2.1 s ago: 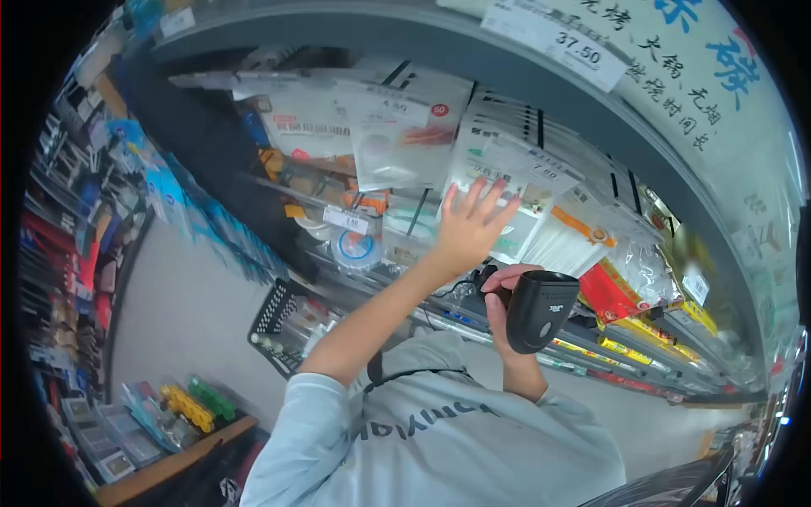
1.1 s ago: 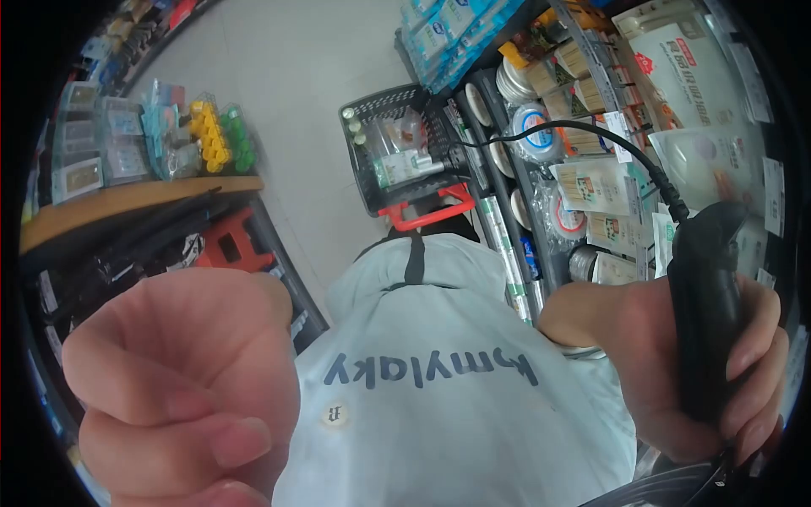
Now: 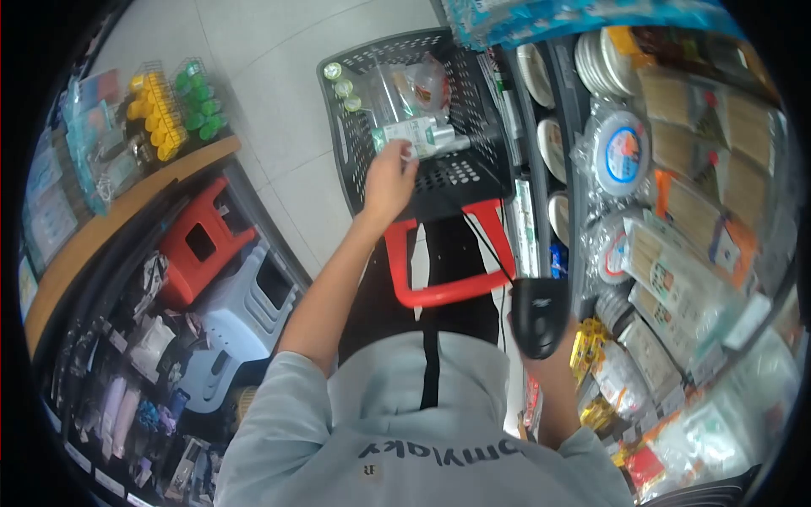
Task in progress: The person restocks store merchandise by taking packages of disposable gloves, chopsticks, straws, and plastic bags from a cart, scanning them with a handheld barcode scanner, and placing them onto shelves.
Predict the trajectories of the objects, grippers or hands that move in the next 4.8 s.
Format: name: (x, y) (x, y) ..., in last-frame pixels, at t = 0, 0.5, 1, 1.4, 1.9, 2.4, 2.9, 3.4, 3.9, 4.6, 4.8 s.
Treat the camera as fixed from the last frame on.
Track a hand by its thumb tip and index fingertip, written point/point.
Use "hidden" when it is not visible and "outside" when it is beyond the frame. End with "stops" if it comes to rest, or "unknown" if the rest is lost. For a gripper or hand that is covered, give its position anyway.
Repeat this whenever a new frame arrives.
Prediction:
black handheld barcode scanner: (540, 317) (528, 283) (527, 250) (516, 244) (505, 246) (516, 229) (517, 220) (519, 223) (490, 241) (488, 239) (500, 241)
clear plastic pack with red and yellow label: (422, 86) (422, 86) (415, 78) (397, 119) (397, 144) (397, 142) (385, 126) (380, 150) (418, 98) stops
left hand: (415, 161)/(408, 147) (430, 112)/(416, 100) (422, 90)/(423, 86) (398, 128)/(396, 124) (402, 107)/(398, 102) (431, 117)/(427, 111) (435, 122)/(432, 113) (411, 159)/(406, 156) (445, 101)/(442, 98) (448, 98)/(444, 98) (459, 95)/(453, 94)
right hand: (515, 319)/(525, 293) (505, 290)/(519, 266) (499, 264)/(500, 254) (492, 257)/(503, 233) (485, 246)/(489, 228) (495, 231)/(497, 217) (489, 224)/(496, 211) (492, 226)/(498, 213) (475, 246)/(476, 225) (478, 247)/(479, 229) (480, 248)/(480, 231)

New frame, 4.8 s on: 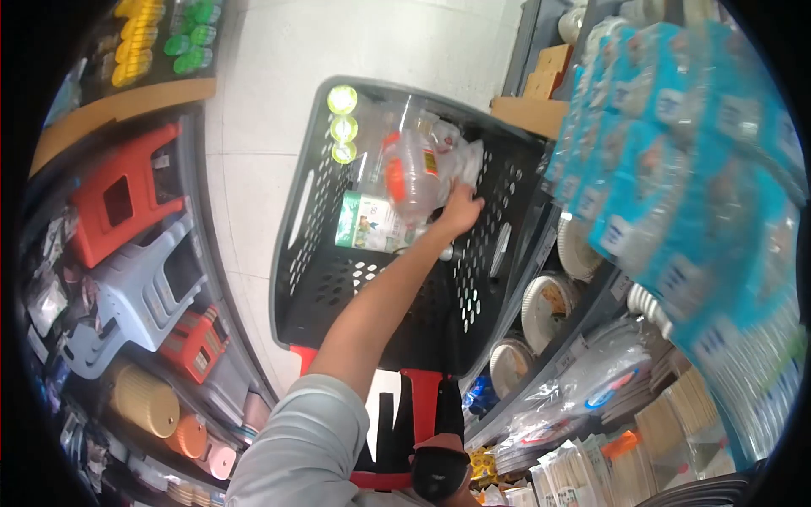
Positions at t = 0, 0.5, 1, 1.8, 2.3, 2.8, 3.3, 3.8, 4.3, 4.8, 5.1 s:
black handheld barcode scanner: (438, 472) outside hidden hidden hidden hidden hidden hidden hidden outside outside
left hand: (481, 201)/(473, 191) outside unknown
right hand: (414, 467)/(422, 446) outside unknown

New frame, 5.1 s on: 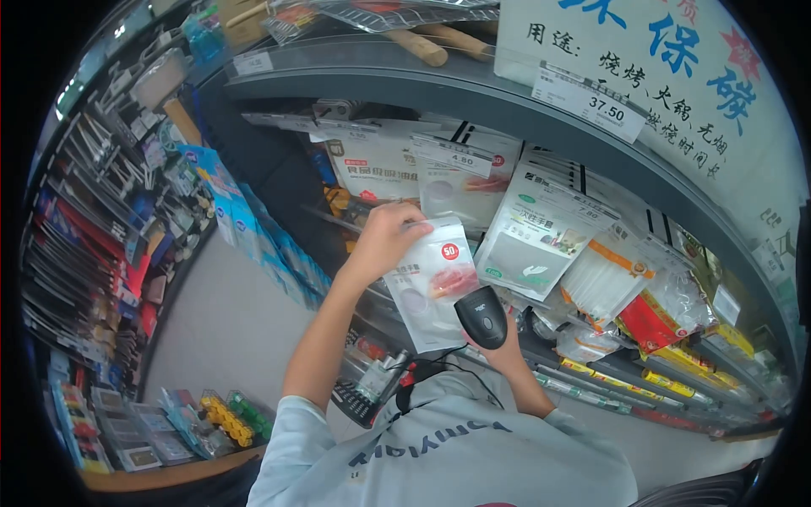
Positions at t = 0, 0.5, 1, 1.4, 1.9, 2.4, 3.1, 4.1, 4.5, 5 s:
black handheld barcode scanner: (482, 317) (499, 277) (513, 264) (511, 263) (475, 273) (405, 367) (420, 388) (368, 342) (383, 332) (392, 328)
white pouch of disposable gloves: (433, 281) (446, 243) (466, 221) (469, 217) (466, 195) stops
left hand: (426, 229)/(421, 226) (438, 185)/(428, 185) (438, 162)/(440, 154) (438, 162)/(438, 150) (459, 197)/(439, 168) (401, 294)/(403, 281) (384, 381)/(383, 380) (364, 365)/(364, 365) (357, 336)/(352, 336) (362, 343)/(354, 342)
right hand: (461, 336)/(470, 313) (475, 293)/(490, 272) (485, 279)/(497, 262) (487, 273)/(499, 261) (460, 296)/(480, 253) (413, 385)/(406, 362) (420, 402)/(422, 388) (370, 346)/(366, 339) (385, 340)/(379, 330) (395, 338)/(389, 330)

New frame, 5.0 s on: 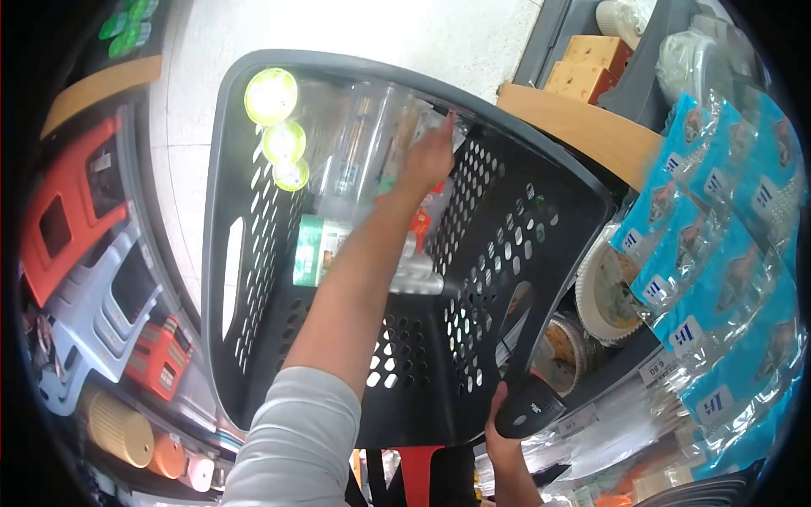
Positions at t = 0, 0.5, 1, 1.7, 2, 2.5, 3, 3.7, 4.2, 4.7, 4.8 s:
black handheld barcode scanner: (528, 407) (529, 408) (522, 390) hidden hidden hidden hidden hidden hidden hidden hidden
white pouch of disposable gloves: (437, 129) (444, 133) (434, 175) hidden hidden hidden hidden hidden hidden hidden hidden
left hand: (444, 147)/(443, 118) (442, 140)/(442, 123) (456, 229)/(459, 228) unknown

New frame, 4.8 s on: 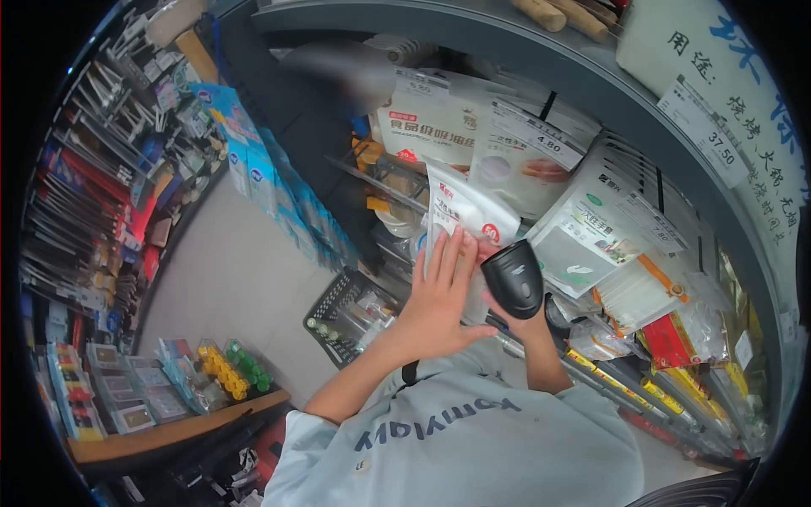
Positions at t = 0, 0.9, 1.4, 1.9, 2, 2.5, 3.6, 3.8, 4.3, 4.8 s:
black handheld barcode scanner: (513, 279) (589, 227) (581, 229) (581, 226) (583, 224) (577, 213) (381, 359) (384, 366) (400, 376) (397, 373)
white pouch of disposable gloves: (466, 222) (507, 222) (501, 221) (504, 223) (504, 222) (502, 213) (526, 173) (526, 173) hidden hidden
bunch of clear tubes with green caps: (322, 330) (322, 330) (322, 330) (322, 330) (322, 330) (322, 330) (322, 330) (322, 330) (318, 326) (333, 314)
left hand: (486, 316)/(462, 235) (518, 141)/(477, 97) (508, 138)/(477, 93) (515, 146)/(474, 105) (516, 144)/(474, 104) (519, 140)/(470, 102) (364, 350)/(351, 350) (345, 339)/(331, 342) (327, 321)/(310, 320) (332, 312)/(329, 304)
right hand: (481, 295)/(485, 252) (553, 237)/(563, 202) (544, 242)/(561, 199) (542, 239)/(562, 204) (543, 239)/(564, 202) (546, 221)/(554, 202) (385, 363)/(376, 345) (387, 371)/(381, 352) (403, 377)/(395, 367) (402, 374)/(392, 365)

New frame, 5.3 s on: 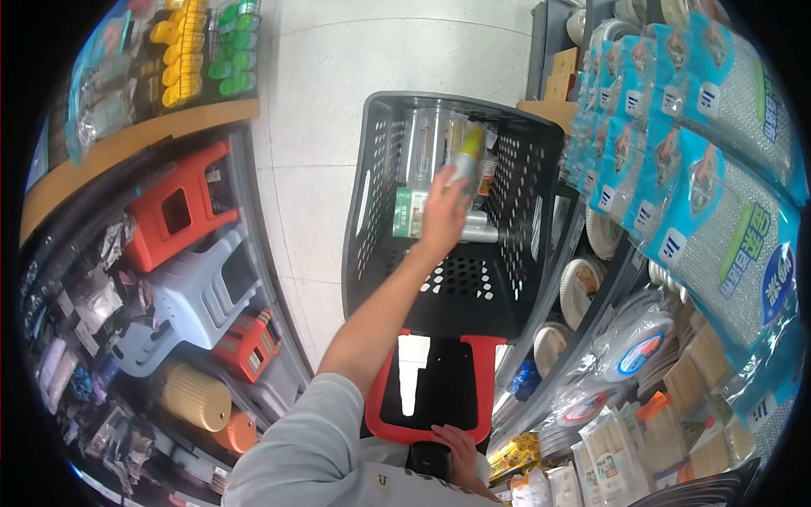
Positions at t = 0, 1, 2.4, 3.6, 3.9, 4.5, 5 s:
bunch of clear tubes with green caps: (468, 155) (512, 149) stops
clear sleeve of plastic cups: (436, 142) (429, 142) (448, 200) (448, 200) (448, 200) (448, 200) hidden
clear sleeve of plastic cups: (416, 144) (416, 144) (403, 146) (466, 244) stops
pack of chopsticks with green label: (454, 137) (454, 137) (454, 137) (454, 137) (454, 137) (423, 159) (420, 206)
gray shopping cart with red handle: (449, 218) (453, 220) (446, 213) (440, 208) (442, 207) (444, 214) (433, 212)
left hand: (465, 196)/(464, 179) (446, 173)/(427, 162) (423, 155)/(402, 145) (455, 255)/(457, 227) (462, 226)/(454, 216) (413, 138)/(412, 137) (410, 216)/(417, 206)
right hand: (432, 456)/(433, 434) (451, 453)/(440, 434) (458, 431)/(450, 414) (458, 458)/(446, 439) (458, 459)/(446, 441) (473, 413)/(465, 397) (440, 452)/(442, 433)

